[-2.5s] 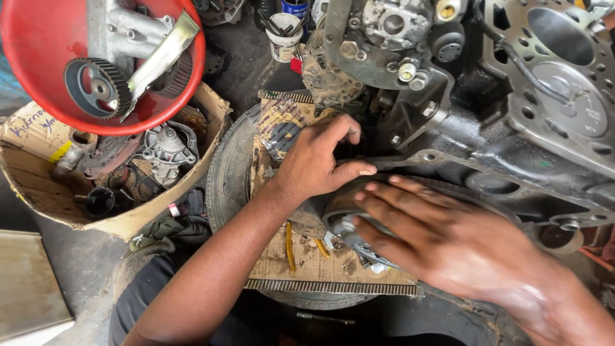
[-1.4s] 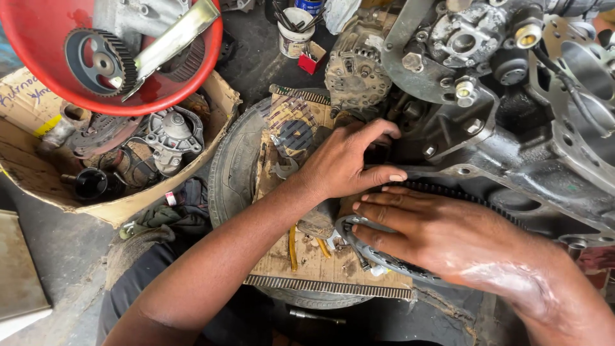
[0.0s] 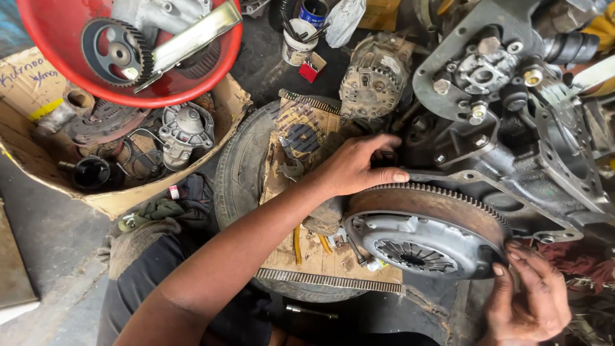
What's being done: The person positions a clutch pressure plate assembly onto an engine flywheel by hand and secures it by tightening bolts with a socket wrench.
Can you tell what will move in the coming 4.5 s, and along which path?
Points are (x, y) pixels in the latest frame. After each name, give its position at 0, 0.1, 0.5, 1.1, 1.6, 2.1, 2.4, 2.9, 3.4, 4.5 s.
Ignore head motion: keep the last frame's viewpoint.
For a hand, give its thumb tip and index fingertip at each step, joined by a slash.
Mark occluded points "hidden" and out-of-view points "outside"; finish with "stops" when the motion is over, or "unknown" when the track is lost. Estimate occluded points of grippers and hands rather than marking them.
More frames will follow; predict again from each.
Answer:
flywheel with clutch pressure plate: (425, 234) (428, 233) (429, 239) (435, 238) (437, 230) (425, 233) (428, 234) (432, 233) (431, 234) (422, 227)
left hand: (405, 182)/(399, 138) (403, 178)/(398, 147) (393, 153)/(395, 150) (399, 153)/(401, 143) (408, 177)/(402, 135) (405, 179)/(405, 138) (406, 177)/(403, 137) (404, 176)/(405, 135) (405, 175)/(399, 139) (406, 173)/(399, 147)
right hand: (501, 263)/(510, 257) (495, 267)/(510, 260) (483, 284)/(513, 280) (488, 283)/(511, 276) (499, 278)/(521, 268) (436, 224)/(421, 195) (495, 243)/(496, 228) (514, 260)/(521, 242) (506, 242)/(495, 220) (443, 215)/(451, 197)

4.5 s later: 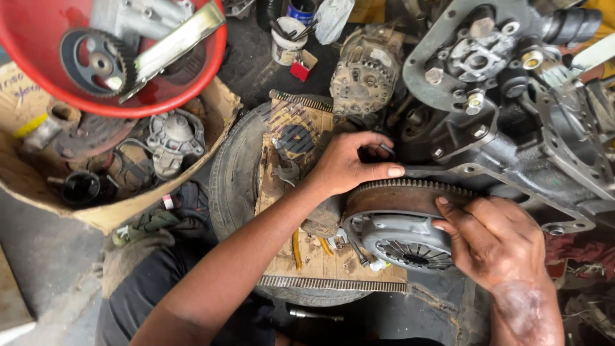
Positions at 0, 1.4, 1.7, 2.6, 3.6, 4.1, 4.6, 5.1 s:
left hand: (397, 176)/(390, 148) (420, 178)/(397, 143) (417, 179)/(391, 145) (412, 187)/(388, 157) (386, 157)/(387, 152) (383, 156)/(389, 154) (393, 159)/(389, 151) (406, 175)/(391, 146)
right hand: (438, 217)/(444, 200) (449, 216)/(464, 203) (449, 218)/(466, 206) (463, 225)/(475, 202) (454, 225)/(474, 204) (451, 228)/(466, 210) (461, 229)/(475, 212) (456, 231)/(479, 209)

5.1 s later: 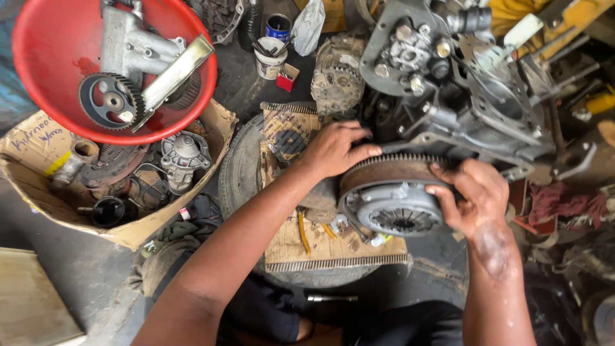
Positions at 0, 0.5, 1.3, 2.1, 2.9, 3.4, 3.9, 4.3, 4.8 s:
socket extension bar: (332, 298) (332, 298) (332, 298) (332, 298) (332, 298) (354, 303) (342, 317) (360, 332) (350, 335)
ratchet wrench with black grip: hidden hidden hidden hidden outside outside (387, 328) (385, 343) (369, 343)
left hand: (379, 153)/(365, 133) (276, 283)/(276, 263) (176, 275)/(172, 267) (160, 292)/(152, 283) (342, 333)/(344, 310) (348, 310)/(354, 298) (341, 321)/(350, 307) (351, 329)/(359, 323) (358, 336)/(352, 317)
right hand: (423, 188)/(436, 167) (426, 313)/(427, 302) outside outside outside outside (421, 340)/(371, 292) outside/(364, 310) outside/(347, 317)

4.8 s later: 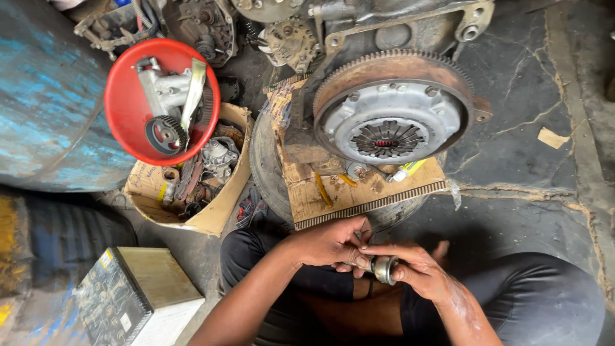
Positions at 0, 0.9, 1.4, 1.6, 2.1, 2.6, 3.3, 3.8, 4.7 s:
socket extension bar: (365, 264) (363, 254) (384, 236) (385, 234) (384, 229) (369, 207) (383, 178) (370, 171) (364, 178)
ratchet wrench with black grip: (386, 270) (421, 277) (440, 275) (435, 279) (421, 294) (423, 258) (469, 226) (436, 213) (431, 228)
left hand: (369, 263)/(364, 247) (173, 218)/(219, 229) (234, 252)/(226, 251) (234, 267)/(236, 264) (225, 261)/(231, 255) (362, 229)/(378, 241) (354, 186)/(359, 209) (332, 176)/(333, 199) (321, 202)/(346, 179)
right hand: (398, 274)/(365, 250) (428, 273)/(397, 260) (427, 272)/(414, 256) (473, 289)/(414, 257) (409, 322)/(402, 266) (372, 300)/(363, 258) (586, 232)/outside (502, 181)/(482, 210) (518, 238)/(540, 224)

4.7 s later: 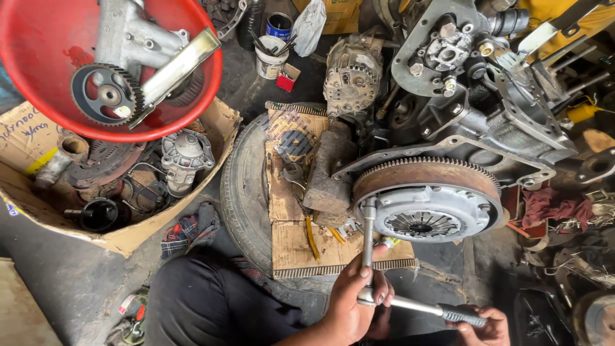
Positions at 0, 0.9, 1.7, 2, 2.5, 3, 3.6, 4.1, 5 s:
socket extension bar: (368, 240) (378, 237) (384, 238) (385, 242) (380, 239) (377, 236) (386, 243) (385, 249) (381, 234)
ratchet wrench with black grip: (428, 309) (479, 322) (383, 296) (442, 321) (419, 320) (321, 286) (448, 299) (427, 322) (305, 278)
left hand: (364, 270)/(385, 249) (364, 258)/(396, 252) (381, 256)/(398, 252) (378, 258)/(400, 261) (372, 254)/(399, 248) (365, 248)/(395, 246) (382, 263)/(401, 252) (377, 271)/(397, 262) (368, 250)/(399, 243)
right hand: (464, 321)/(479, 313) (384, 306)/(389, 290) (400, 297)/(390, 291) (456, 326)/(443, 325) (397, 314)/(398, 301) (330, 306)/(326, 263) (462, 300)/(447, 294) (434, 321)/(424, 314) (314, 300)/(313, 258)

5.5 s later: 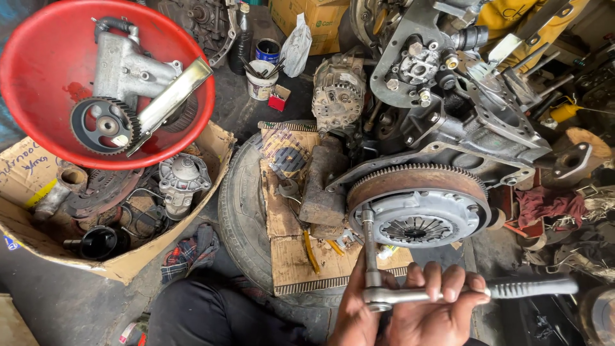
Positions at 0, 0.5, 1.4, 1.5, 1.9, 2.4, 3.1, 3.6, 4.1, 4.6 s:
socket extension bar: (370, 247) (369, 251) (366, 240) (368, 240) (366, 250) (368, 253) (383, 244) (372, 243) stops
ratchet wrench with black grip: (471, 291) (369, 297) (371, 301) (347, 293) (468, 299) (416, 318) (387, 301) (368, 295) (446, 304) (405, 303)
left hand: (375, 298)/(371, 247) (388, 296)/(361, 247) (358, 273)/(370, 258) (360, 276)/(371, 262) (364, 293)/(364, 246) (387, 297)/(362, 249) (409, 305)/(381, 242) (398, 300)/(376, 244) (408, 320)/(379, 246) (397, 299)/(362, 240)
right hand: (478, 297)/(456, 296) (404, 309)/(393, 305) (355, 312)/(359, 278) (341, 312)/(343, 273) (435, 314)/(437, 301) (389, 313)/(392, 304) (396, 339)/(400, 312) (364, 320)/(364, 294) (491, 326)/(477, 296) (410, 312)/(419, 295)

